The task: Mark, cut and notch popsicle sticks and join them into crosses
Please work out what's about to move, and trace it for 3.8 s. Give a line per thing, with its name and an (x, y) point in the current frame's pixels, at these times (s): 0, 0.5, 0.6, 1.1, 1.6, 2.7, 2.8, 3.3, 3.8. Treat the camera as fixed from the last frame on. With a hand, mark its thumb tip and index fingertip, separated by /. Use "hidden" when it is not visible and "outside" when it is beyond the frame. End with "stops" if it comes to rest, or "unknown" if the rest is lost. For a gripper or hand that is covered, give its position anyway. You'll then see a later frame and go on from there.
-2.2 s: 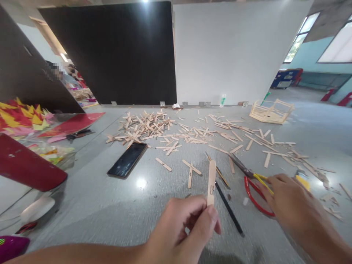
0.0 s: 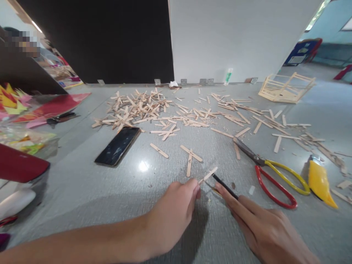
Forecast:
marked wooden popsicle stick: (202, 180) (203, 183) (204, 182) (204, 181) (203, 182) (206, 185) (206, 184) (206, 186) (207, 187)
slim yellow craft knife: (218, 193) (222, 197) (222, 197) (227, 201) (223, 199) (226, 203) (225, 202) (222, 200) (225, 203)
left hand: (194, 191)/(193, 205) (191, 193)/(193, 206) (192, 193)/(192, 207) (195, 191)/(192, 207) (195, 190)/(194, 205) (191, 197)/(194, 207) (190, 196)/(194, 207) (193, 195)/(194, 208) (196, 195)/(194, 210)
right hand: (240, 211)/(218, 185) (254, 223)/(217, 187) (254, 224)/(218, 187) (259, 223)/(225, 187) (256, 223)/(224, 185) (244, 216)/(220, 200) (244, 220)/(220, 192) (240, 212)/(225, 202) (250, 205)/(233, 201)

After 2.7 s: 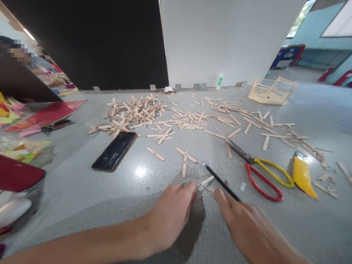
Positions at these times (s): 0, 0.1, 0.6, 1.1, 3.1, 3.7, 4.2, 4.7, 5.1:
marked wooden popsicle stick: (201, 184) (201, 183) (201, 185) (201, 186) (236, 232) (228, 212) (227, 209) (223, 212) (224, 216)
slim yellow craft knife: (212, 194) (212, 194) (211, 193) (212, 192) hidden hidden (252, 171) (273, 194) (259, 206)
left hand: (187, 197)/(191, 206) (186, 196)/(190, 206) (189, 194)/(190, 207) (191, 194)/(190, 209) (236, 248)/outside (231, 225)/(218, 248) (224, 221)/(222, 239) (220, 219)/(225, 218) (221, 216)/(216, 230)
right hand: (236, 211)/(214, 197) (237, 214)/(214, 190) (233, 207)/(219, 199) (240, 200)/(227, 198) (232, 228)/(231, 243) (238, 205)/(239, 222) (252, 168)/(237, 181) (230, 199)/(235, 216) (226, 210)/(234, 234)

